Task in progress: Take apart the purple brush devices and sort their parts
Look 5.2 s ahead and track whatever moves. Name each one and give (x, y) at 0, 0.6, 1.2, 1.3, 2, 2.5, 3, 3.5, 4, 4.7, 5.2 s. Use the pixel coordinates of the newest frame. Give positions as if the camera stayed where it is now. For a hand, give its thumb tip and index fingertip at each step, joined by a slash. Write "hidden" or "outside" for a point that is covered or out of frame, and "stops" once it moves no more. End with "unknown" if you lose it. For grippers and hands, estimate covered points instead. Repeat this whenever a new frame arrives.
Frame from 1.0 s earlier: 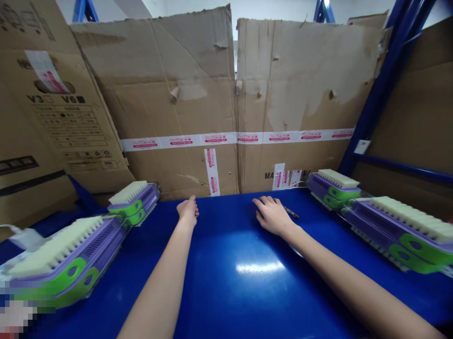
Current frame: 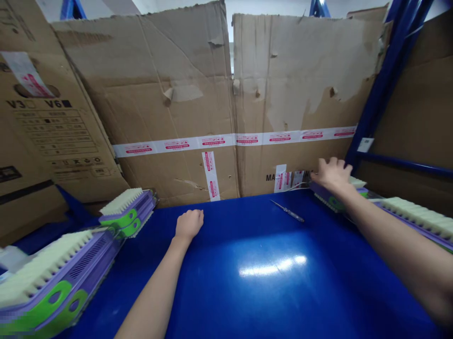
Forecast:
purple brush body with white bristles: (341, 186) (323, 176) (259, 209) (259, 209) (238, 219) (235, 214) (226, 219) (219, 214) (217, 212) (212, 213) (211, 212)
green U-shaped end clip: (362, 192) (320, 207) (276, 223) (276, 223) hidden hidden hidden hidden (197, 206) stops
clear plastic cap: hidden hidden (240, 206) (240, 206) (249, 212) (256, 217) (245, 221) (252, 213) stops
small screwdriver: (288, 212) (288, 212) (288, 212) (288, 212) (288, 212) (288, 212) (288, 212) (288, 212) (288, 212) (273, 202) (253, 210)
small green brush head with white bristles: hidden hidden hidden hidden hidden hidden (244, 221) (238, 212) (236, 211) stops
left hand: (202, 211)/(200, 218) (202, 211)/(200, 219) (204, 213)/(203, 220) (204, 213)/(202, 220) (231, 220)/(222, 204) (232, 226)/(227, 201) (231, 225)/(232, 203) (231, 225)/(226, 200) (232, 222)/(224, 202) (235, 210)/(225, 199) (235, 205)/(234, 200)
right hand: (310, 169)/(321, 165) (310, 176)/(323, 167) (256, 214)/(254, 192) (260, 214)/(257, 192) (247, 220)/(249, 199) (254, 227)/(245, 198) (248, 226)/(233, 203) (249, 217)/(256, 193) (257, 208)/(260, 194) (276, 204)/(272, 201) (255, 211)/(248, 209)

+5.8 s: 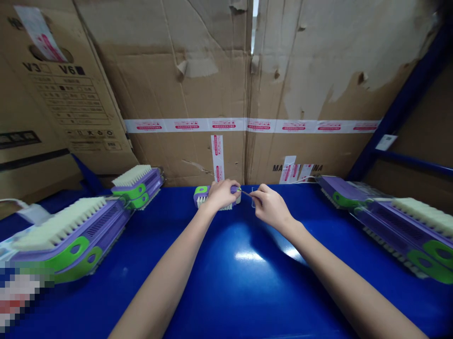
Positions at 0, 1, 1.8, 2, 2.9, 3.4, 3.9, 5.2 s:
purple brush body with white bristles: (214, 195) (212, 196) (211, 196) (212, 196) (223, 195) stops
small screwdriver: (255, 196) (275, 191) hidden hidden hidden hidden hidden hidden
small green brush head with white bristles: (238, 195) (238, 193) (244, 184) (253, 190) (260, 190) (260, 196) (258, 194) (262, 194)
left hand: (239, 192)/(240, 187) (241, 190)/(238, 187) (247, 180)/(245, 176) (253, 180)/(251, 176) (228, 206)/(222, 185) (230, 206)/(222, 185) (229, 206)/(222, 185) (207, 191)/(207, 184)
right hand: (255, 198)/(249, 197) (276, 194)/(275, 178) (266, 190)/(269, 178) (253, 197)/(256, 179) (260, 193)/(262, 190) (255, 193)/(260, 195) (255, 200)/(259, 200) (276, 194)/(277, 193)

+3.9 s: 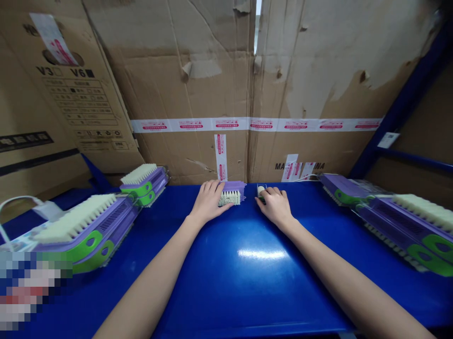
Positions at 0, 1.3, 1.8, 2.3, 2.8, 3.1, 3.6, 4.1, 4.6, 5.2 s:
purple brush body with white bristles: (228, 192) (227, 192) (233, 190) (239, 192) (240, 193) (239, 197) (239, 198) (241, 193) stops
green U-shaped end clip: hidden (212, 186) (220, 188) (225, 198) hidden hidden hidden (216, 196) (210, 196) (207, 197)
left hand: (233, 203)/(226, 183) (211, 189)/(211, 182) (219, 194)/(220, 183) (226, 201)/(225, 189) (232, 205)/(230, 182) (228, 207)/(232, 187) (227, 208)/(229, 191) (226, 205)/(220, 183) (213, 201)/(210, 184) (219, 192)/(219, 191)
right hand: (258, 197)/(262, 198) (278, 192)/(279, 190) (279, 193)/(280, 192) (254, 199)/(259, 179) (252, 203)/(253, 180) (253, 204)/(246, 184) (252, 204)/(244, 185) (250, 204)/(250, 181) (247, 202)/(251, 179) (249, 199)/(254, 180)

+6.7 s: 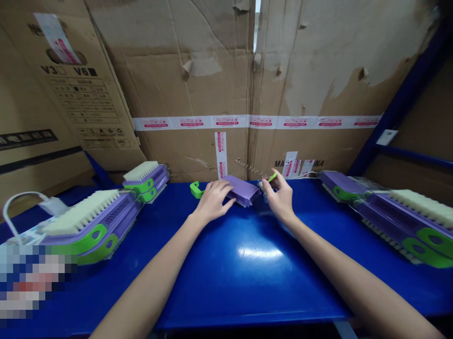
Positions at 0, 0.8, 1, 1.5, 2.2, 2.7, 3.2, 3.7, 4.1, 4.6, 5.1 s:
purple brush body with white bristles: (238, 190) (221, 177) stops
clear plastic cap: hidden hidden hidden (263, 188) (261, 188) (301, 184) (311, 185) hidden hidden hidden (315, 185)
small green brush head with white bristles: (263, 186) (263, 186) (263, 186) (263, 186) (261, 186) (301, 182) (311, 184) (309, 181) (311, 180) (313, 182) (315, 183)
metal coil spring: (251, 169) (243, 193) (243, 196) (233, 190) (237, 191) (238, 190) (238, 190) (238, 190) (238, 190) (236, 189) (242, 190)
small flat green plate: (273, 176) (255, 189) (253, 188) (266, 176) (263, 182) (303, 180) (313, 180) (311, 178) (314, 177) (317, 179) (317, 179)
left hand: (235, 198)/(234, 187) (236, 197)/(238, 192) (237, 197)/(240, 200) (230, 190)/(230, 189) (238, 204)/(238, 194) (238, 204)/(239, 194) (238, 204)/(239, 194) (238, 204)/(239, 194) (237, 204)/(238, 195) (229, 199)/(229, 195) (232, 193)/(236, 188)
right hand: (263, 180)/(270, 168) (250, 191)/(252, 179) (252, 195)/(251, 178) (263, 181)/(266, 181) (264, 189)/(263, 189) (304, 184)/(305, 183) (316, 186)/(317, 184) (310, 188)/(310, 186) (306, 187)/(307, 182) (294, 181)/(295, 172) (260, 191)/(250, 183)

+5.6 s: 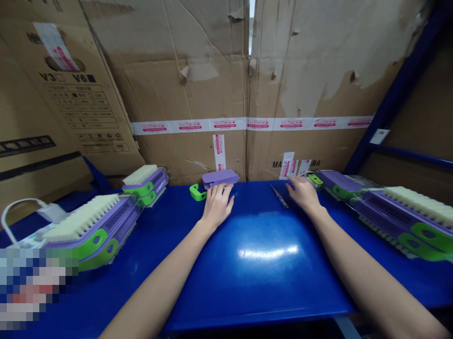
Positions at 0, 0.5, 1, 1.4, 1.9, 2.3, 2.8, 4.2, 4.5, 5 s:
green U-shaped end clip: (197, 193) (197, 193) (197, 193) (197, 193) (197, 193) (197, 193) (199, 194) (230, 194) stops
metal coil spring: (286, 176) (300, 180) (301, 182) (300, 183) (300, 183) hidden hidden (310, 187) stops
left hand: (232, 195)/(233, 185) (233, 198)/(234, 187) (233, 200)/(234, 189) (233, 200)/(234, 190) (233, 200)/(235, 190) (229, 196)/(230, 186) (205, 194)/(197, 183) (234, 204)/(227, 194) (234, 204)/(229, 195) (233, 204)/(227, 190)
right hand: (288, 184)/(285, 179) (306, 185)/(311, 181) (303, 186)/(306, 181) (303, 186)/(305, 184) (302, 185)/(306, 183) (299, 187)/(301, 192) (295, 185)/(297, 185) (258, 200)/(254, 195) stops

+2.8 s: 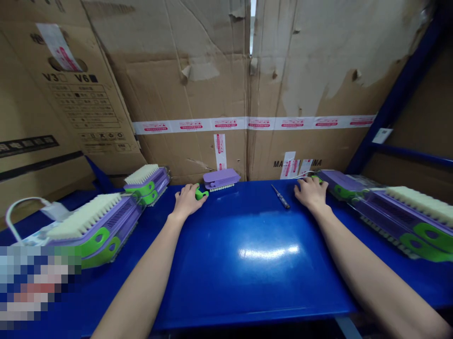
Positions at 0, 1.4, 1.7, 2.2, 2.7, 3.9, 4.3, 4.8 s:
green U-shaped end clip: (200, 193) (231, 194) (231, 194) (231, 194) (231, 194) (231, 194) (236, 196) (245, 195)
left hand: (206, 194)/(198, 182) (235, 203)/(228, 193) (235, 204)/(230, 194) (234, 204)/(228, 190) (234, 204)/(231, 193) (235, 204)/(231, 194) (239, 207)/(234, 199) (245, 211)/(243, 200)
right hand: (297, 184)/(299, 184) (259, 200)/(255, 195) (259, 200)/(255, 195) (259, 200)/(255, 195) (258, 200)/(256, 195) (258, 200)/(255, 195) (251, 203)/(249, 194) (248, 203)/(246, 196)

